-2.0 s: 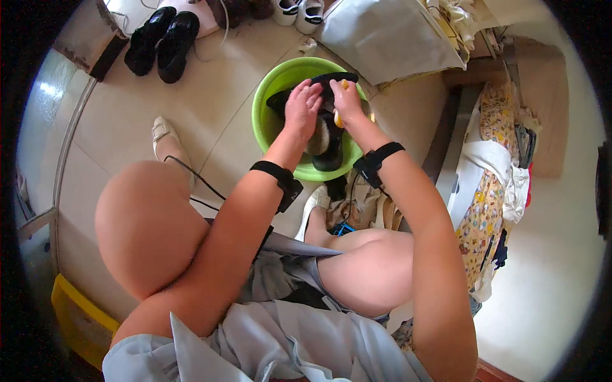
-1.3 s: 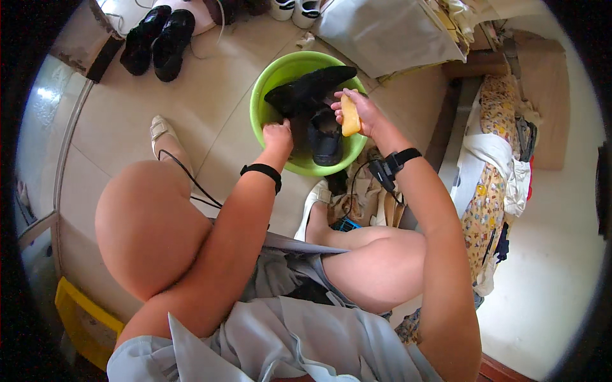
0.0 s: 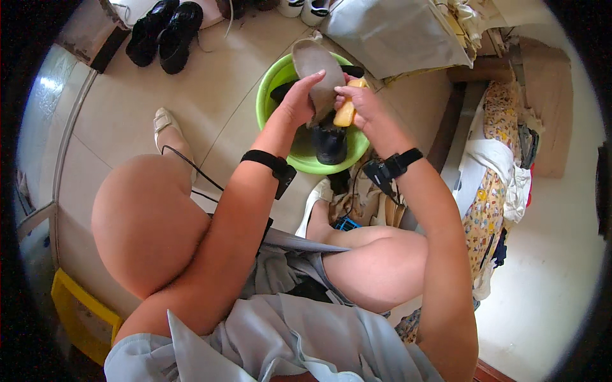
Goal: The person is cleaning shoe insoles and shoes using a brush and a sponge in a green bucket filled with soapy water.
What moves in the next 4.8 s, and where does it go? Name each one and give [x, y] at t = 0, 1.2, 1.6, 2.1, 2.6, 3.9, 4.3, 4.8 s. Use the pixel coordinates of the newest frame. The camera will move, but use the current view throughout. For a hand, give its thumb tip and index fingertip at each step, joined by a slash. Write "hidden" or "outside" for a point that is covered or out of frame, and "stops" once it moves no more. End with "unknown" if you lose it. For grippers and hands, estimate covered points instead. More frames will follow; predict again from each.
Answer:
gray shoe insole: [318, 78] [326, 102] [327, 103] [333, 90] [326, 93] [296, 83] [295, 78] [299, 75]
yellow soap bar: [349, 103] [327, 67] [330, 66] [359, 66] [350, 92] [318, 87] [318, 88] hidden
left hand: [320, 69]/[338, 72] [307, 69]/[335, 66] [309, 71]/[338, 69] [304, 62]/[336, 57] [323, 75]/[337, 78] [315, 79]/[340, 76] [316, 78]/[339, 72] [323, 74]/[349, 71]
right hand: [338, 86]/[342, 77] [319, 76]/[330, 56] [326, 73]/[335, 54] [347, 66]/[357, 58] [334, 83]/[338, 72] [318, 90]/[328, 75] [318, 91]/[326, 75] [318, 83]/[324, 69]

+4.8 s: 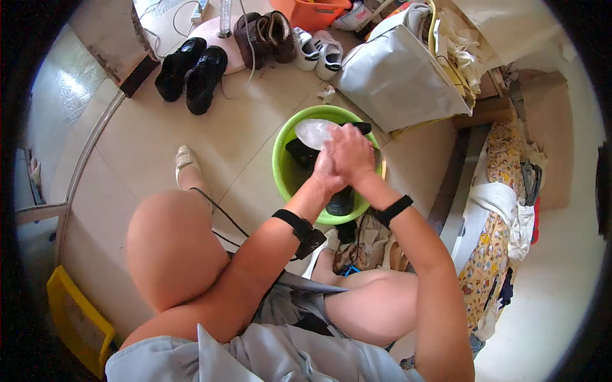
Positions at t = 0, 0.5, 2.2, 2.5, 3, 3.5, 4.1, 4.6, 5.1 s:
gray shoe insole: [317, 133] [326, 131] [321, 132] [321, 134] [325, 138] [323, 134] [331, 137] [330, 138] [336, 134]
yellow soap bar: hidden hidden [342, 137] [341, 140] [347, 148] [344, 141] [371, 155] [373, 157] [368, 141]
left hand: [338, 133]/[361, 131] [338, 135]/[362, 131] [330, 130]/[353, 124] [335, 129]/[356, 124] [328, 130]/[354, 128] [327, 131]/[350, 123] [339, 136]/[342, 123] [348, 139]/[351, 129] [345, 136]/[359, 131]
right hand: [333, 141]/[339, 128] [348, 139]/[355, 125] [336, 145]/[342, 121] [334, 145]/[342, 123] [333, 150]/[341, 128] [335, 143]/[347, 122] [358, 148]/[361, 131] [364, 142]/[364, 135] [359, 131]/[362, 120]

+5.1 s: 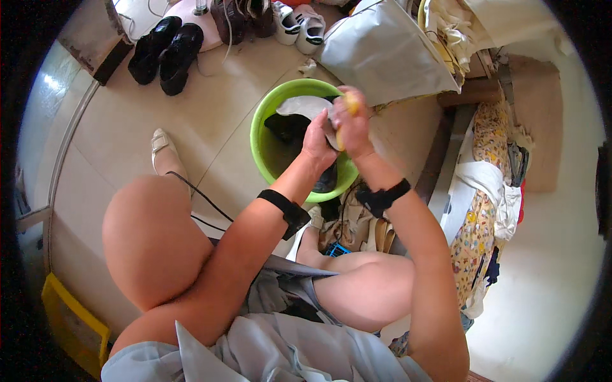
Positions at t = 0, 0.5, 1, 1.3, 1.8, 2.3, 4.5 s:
gray shoe insole: [312, 108] [295, 109] [302, 110] [300, 108] [324, 114] [304, 111] [275, 130]
yellow soap bar: [347, 115] [306, 130] [316, 116] [318, 125] [363, 96] [353, 116] hidden
left hand: [322, 109]/[337, 104] [306, 109]/[327, 103] [317, 108]/[342, 109] [308, 106]/[330, 101] [322, 110]/[340, 105] [333, 122]/[333, 113] [286, 123]/[289, 117]
right hand: [338, 104]/[340, 92] [299, 137]/[308, 112] [300, 125]/[311, 102] [308, 131]/[320, 108] [347, 99]/[357, 93] [338, 122]/[343, 115] [283, 167]/[287, 165]

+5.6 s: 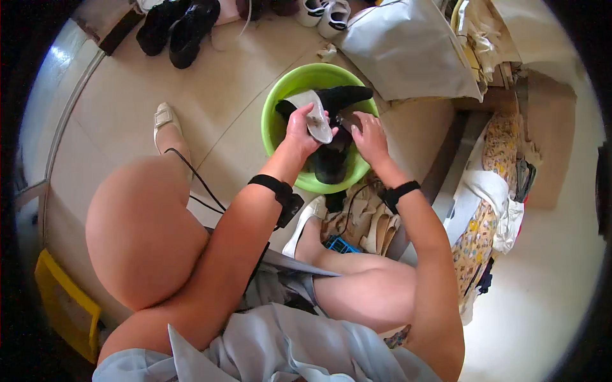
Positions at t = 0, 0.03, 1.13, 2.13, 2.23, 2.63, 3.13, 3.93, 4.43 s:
gray shoe insole: [315, 114] [314, 114] [321, 112] [339, 105] [330, 101] [333, 103] [329, 105] [339, 109] [332, 99]
purple scrub brush: hidden hidden [365, 124] [350, 109] [349, 96] [339, 128] [335, 130] [351, 110] [334, 131]
left hand: [309, 103]/[321, 104] [308, 104]/[321, 106] [316, 100]/[327, 104] [337, 106]/[360, 107] [340, 106]/[360, 107] [324, 107]/[349, 104] [318, 104]/[345, 106] [339, 111]/[353, 111] [319, 97]/[343, 95]
right hand: [350, 131]/[351, 116] [351, 131]/[353, 116] [385, 149]/[380, 125] [346, 122]/[351, 96] [347, 114]/[350, 89] [342, 139]/[341, 113] [338, 143]/[337, 116] [355, 126]/[358, 98] [336, 144]/[338, 115]

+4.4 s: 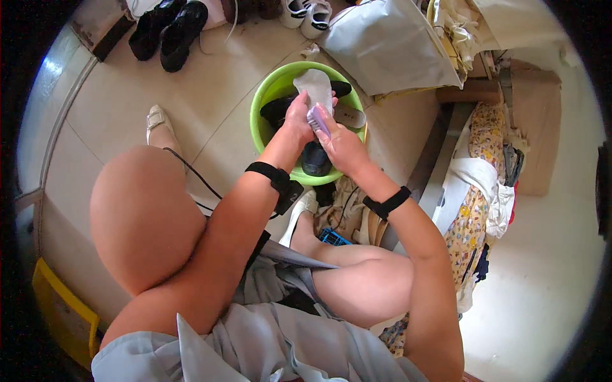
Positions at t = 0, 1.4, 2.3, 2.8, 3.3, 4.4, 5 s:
gray shoe insole: [317, 94] [328, 101] [315, 93] [317, 100] [320, 101] [327, 126] [321, 133]
purple scrub brush: [319, 122] [339, 103] [365, 122] [370, 123] [379, 117] [338, 90] [327, 90]
left hand: [303, 92]/[326, 89] [319, 97]/[341, 98] [337, 109]/[338, 97] [340, 117]/[340, 109] [340, 118]/[339, 115] [320, 95]/[339, 98] [320, 101]/[340, 105]
right hand: [322, 134]/[322, 106] [342, 118]/[339, 93] [346, 116]/[351, 117] [357, 108]/[361, 118] [362, 109]/[365, 113] [331, 98]/[346, 93] [330, 101]/[344, 98]

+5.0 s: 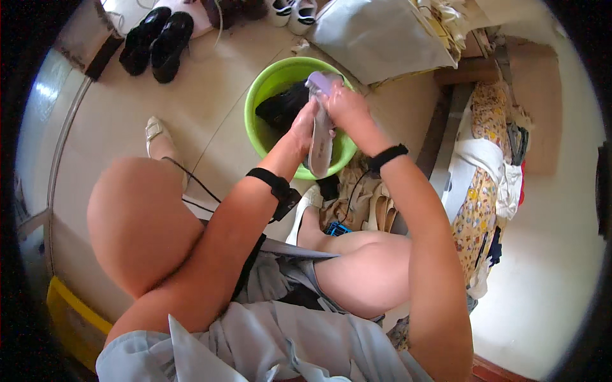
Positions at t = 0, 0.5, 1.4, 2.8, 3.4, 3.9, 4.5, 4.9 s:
gray shoe insole: [321, 129] [314, 122] [331, 116] [310, 134] [297, 128] [309, 130] [314, 135] [301, 123]
purple scrub brush: [323, 86] [318, 102] [347, 76] [333, 90] [300, 113] [311, 106] [320, 79] [308, 92]
left hand: [318, 98]/[338, 100] [306, 93]/[329, 101] [345, 124]/[347, 109] [308, 98]/[324, 101] [282, 88]/[311, 88] [297, 89]/[314, 89] [310, 88]/[327, 95] [293, 84]/[309, 84]
right hand: [326, 96]/[341, 92] [321, 111]/[339, 105] [342, 83]/[357, 85] [330, 100]/[344, 102] [302, 122]/[318, 118] [306, 117]/[321, 112] [320, 91]/[336, 90] [311, 105]/[327, 104]

